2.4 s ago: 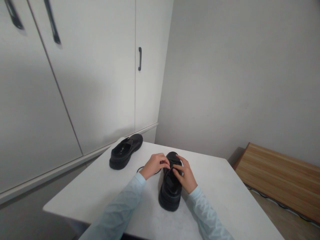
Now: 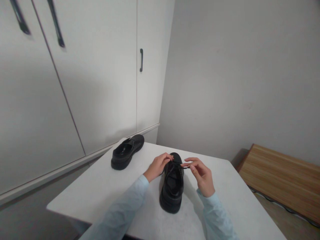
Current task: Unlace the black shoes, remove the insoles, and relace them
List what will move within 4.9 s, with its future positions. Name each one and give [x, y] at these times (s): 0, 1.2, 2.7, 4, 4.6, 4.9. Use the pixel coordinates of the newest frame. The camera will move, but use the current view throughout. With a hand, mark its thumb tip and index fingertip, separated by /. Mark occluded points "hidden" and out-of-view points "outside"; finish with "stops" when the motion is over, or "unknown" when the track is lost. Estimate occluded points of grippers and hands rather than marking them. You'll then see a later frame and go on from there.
black shoelace: [182, 167] [177, 171] [176, 164] [178, 164] stops
left hand: [170, 159]/[173, 161] [172, 162]/[176, 164] [175, 165]/[176, 161] [169, 160]/[171, 159] [172, 160]/[174, 159] [176, 163]/[177, 165]
right hand: [191, 166]/[187, 169] [183, 172]/[183, 177] [183, 165]/[179, 161] [182, 165]/[185, 167] [184, 162]/[183, 164] [182, 163]/[182, 166]

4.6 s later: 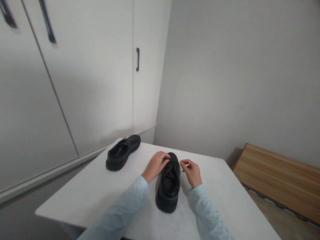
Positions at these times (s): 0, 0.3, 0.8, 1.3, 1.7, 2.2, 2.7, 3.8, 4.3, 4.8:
black shoelace: [175, 165] [175, 165] [176, 165] [176, 164] [176, 165] [176, 164] [176, 164] [176, 160] [169, 158] [165, 154]
left hand: [168, 160]/[170, 159] [172, 163]/[173, 164] [173, 168]/[174, 167] [174, 167]/[174, 168] [173, 167]/[174, 167] [173, 163]/[173, 162] [170, 159]/[171, 161] [169, 158]/[170, 159] [166, 152]/[166, 154] [158, 145]/[157, 147]
right hand: [180, 162]/[180, 164] [178, 163]/[178, 166] [180, 164]/[180, 168] [181, 165]/[179, 168] [181, 166]/[179, 169] [179, 163]/[178, 164] [179, 167]/[180, 166] [183, 162]/[184, 163] [174, 169]/[178, 159] [174, 169]/[177, 160]

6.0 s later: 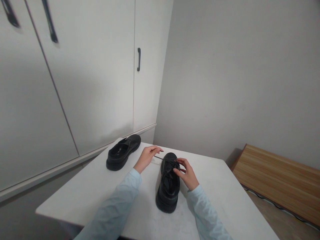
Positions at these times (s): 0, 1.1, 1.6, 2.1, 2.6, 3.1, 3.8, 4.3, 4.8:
black shoelace: [162, 159] [158, 157] [158, 157] [157, 158] [162, 161] [166, 163] stops
left hand: [160, 149]/[162, 152] [145, 140]/[146, 144] unknown
right hand: [174, 169]/[177, 161] [174, 170]/[177, 161] [175, 169]/[177, 162] [175, 169]/[174, 164] [174, 169]/[170, 167] stops

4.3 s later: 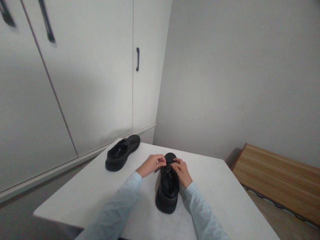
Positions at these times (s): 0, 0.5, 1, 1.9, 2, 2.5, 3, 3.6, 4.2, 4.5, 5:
black shoelace: [166, 166] [166, 166] [165, 165] [169, 165] [170, 165] [176, 163] [182, 160] [185, 162] [184, 166] [184, 166] [180, 164]
left hand: [166, 164]/[165, 165] [166, 165]/[166, 164] [165, 164]/[164, 162] [168, 164]/[167, 162] [170, 167]/[169, 161] [171, 176]/[172, 158] stops
right hand: [173, 164]/[168, 166] [172, 165]/[169, 167] [172, 165]/[169, 167] [172, 164]/[169, 167] [172, 164]/[170, 166] [181, 160]/[178, 162] [196, 156]/[193, 156] [207, 157]/[207, 161] [210, 159]/[210, 163] [212, 158]/[210, 161] [185, 161]/[187, 163]

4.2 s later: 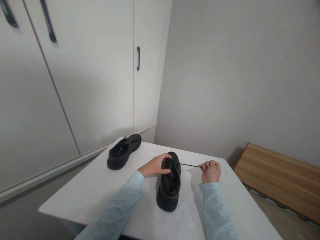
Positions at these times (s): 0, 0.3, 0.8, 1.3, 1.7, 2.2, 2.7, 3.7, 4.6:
black shoelace: [186, 165] [186, 165] [181, 163] [176, 166] [175, 167] [175, 166] [175, 166] [176, 166] [170, 165]
left hand: [170, 172]/[172, 158] [170, 172]/[172, 159] [171, 172]/[173, 159] [171, 172]/[173, 159] [172, 173]/[174, 158] [174, 171]/[174, 166] [175, 172]/[174, 167] [176, 169]/[175, 169] [169, 155]/[167, 157]
right hand: [212, 158]/[212, 162] [214, 157]/[212, 160] [187, 159]/[188, 161] [179, 162]/[180, 168] [177, 164]/[178, 169] [175, 165]/[176, 164] [174, 165]/[175, 163] [174, 171]/[174, 160] [175, 174]/[175, 159]

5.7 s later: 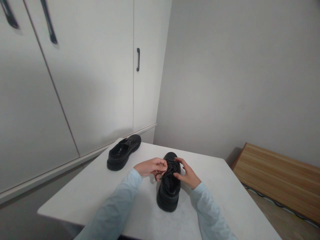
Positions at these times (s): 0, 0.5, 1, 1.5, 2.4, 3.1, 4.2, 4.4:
left hand: [168, 170]/[165, 171] [167, 172]/[167, 174] [167, 156]/[165, 157] [170, 160]/[168, 160] [166, 158]/[164, 161] [166, 159]/[164, 162] [171, 161]/[170, 163] [169, 160]/[169, 162]
right hand: [175, 174]/[175, 159] [174, 172]/[176, 159] [179, 162]/[179, 163] stops

